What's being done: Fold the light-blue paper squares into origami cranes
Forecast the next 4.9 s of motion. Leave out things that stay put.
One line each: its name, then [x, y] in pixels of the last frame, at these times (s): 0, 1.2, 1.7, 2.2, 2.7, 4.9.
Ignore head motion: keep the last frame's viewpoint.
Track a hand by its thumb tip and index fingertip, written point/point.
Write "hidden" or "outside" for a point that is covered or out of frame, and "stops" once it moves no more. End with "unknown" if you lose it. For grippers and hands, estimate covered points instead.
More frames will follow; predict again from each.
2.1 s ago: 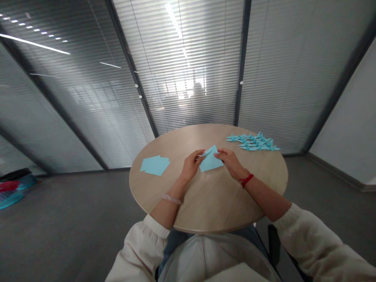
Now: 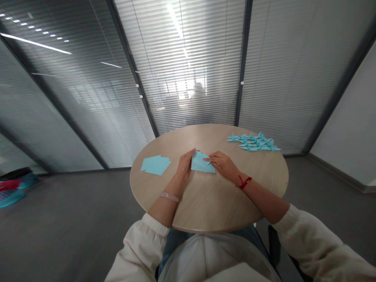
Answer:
partly folded light-blue paper: [202, 163] [205, 167] [205, 167] [204, 170] [205, 171] [205, 164]
left hand: [197, 149]/[200, 153] [205, 155]/[205, 158] [205, 154]/[206, 157] [203, 153]/[204, 157] [204, 154]/[204, 159] [202, 154]/[199, 154]
right hand: [211, 161]/[203, 160] [207, 161]/[208, 165] [207, 161]/[207, 166] [206, 164]/[209, 169] [206, 164]/[211, 170] [210, 158]/[210, 162]

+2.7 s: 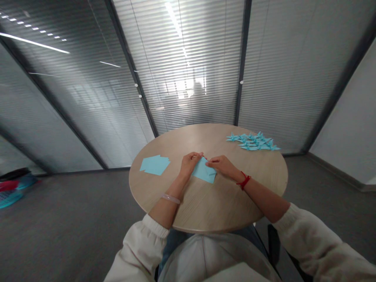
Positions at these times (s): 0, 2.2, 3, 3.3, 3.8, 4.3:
partly folded light-blue paper: [204, 171] [205, 164] [212, 168] [211, 168] [211, 166] [210, 163]
left hand: [204, 154]/[204, 158] [202, 154]/[198, 154] [207, 160]/[207, 155] [205, 160]/[205, 156] [204, 159]/[204, 154] [201, 156]/[198, 154]
right hand: [206, 164]/[211, 170] [210, 158]/[210, 162] [210, 158]/[208, 160] [210, 158]/[209, 160] [211, 155]/[210, 157] [214, 151]/[213, 154]

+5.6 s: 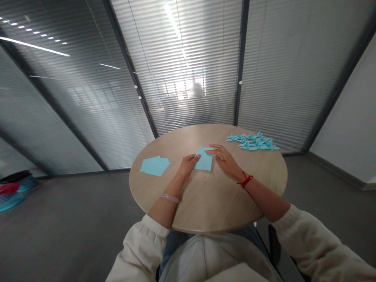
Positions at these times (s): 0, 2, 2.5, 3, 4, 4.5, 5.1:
partly folded light-blue paper: [204, 159] [207, 159] [207, 160] [208, 160] [211, 153] [212, 151] [213, 151]
left hand: [202, 156]/[203, 160] [209, 162]/[209, 163] [209, 163]/[208, 165] [210, 163]/[209, 166] [201, 154]/[201, 153] [198, 152]/[200, 153] [198, 151]/[200, 152]

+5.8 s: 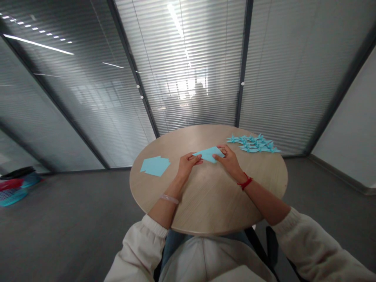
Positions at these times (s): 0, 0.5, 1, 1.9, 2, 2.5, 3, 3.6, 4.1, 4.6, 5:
partly folded light-blue paper: [210, 154] [211, 157] [211, 157] [209, 158] [209, 158] [208, 160] [209, 160] [208, 157] [209, 157] [209, 159] [211, 168]
left hand: [202, 156]/[202, 155] [202, 156]/[202, 157] [198, 153]/[199, 155] [202, 157]/[204, 158] [204, 158]/[205, 159] [205, 159]/[205, 162] [207, 161]/[204, 167] [208, 162]/[208, 167] [208, 162]/[208, 168] [204, 158]/[204, 162] [207, 163]/[207, 167]
right hand: [213, 155]/[216, 149] [211, 158]/[215, 158] [212, 158]/[217, 160] [209, 160]/[213, 161] [210, 159]/[213, 160] [209, 162]/[210, 161] [210, 161]/[209, 162] [210, 160]/[209, 161] [210, 159]/[209, 161] [208, 163]/[208, 163] [208, 162]/[211, 165]

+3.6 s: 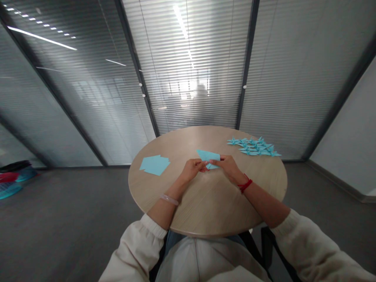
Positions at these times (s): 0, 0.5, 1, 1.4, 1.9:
partly folded light-blue paper: [209, 158] [210, 158] [210, 160] [211, 169] [211, 169]

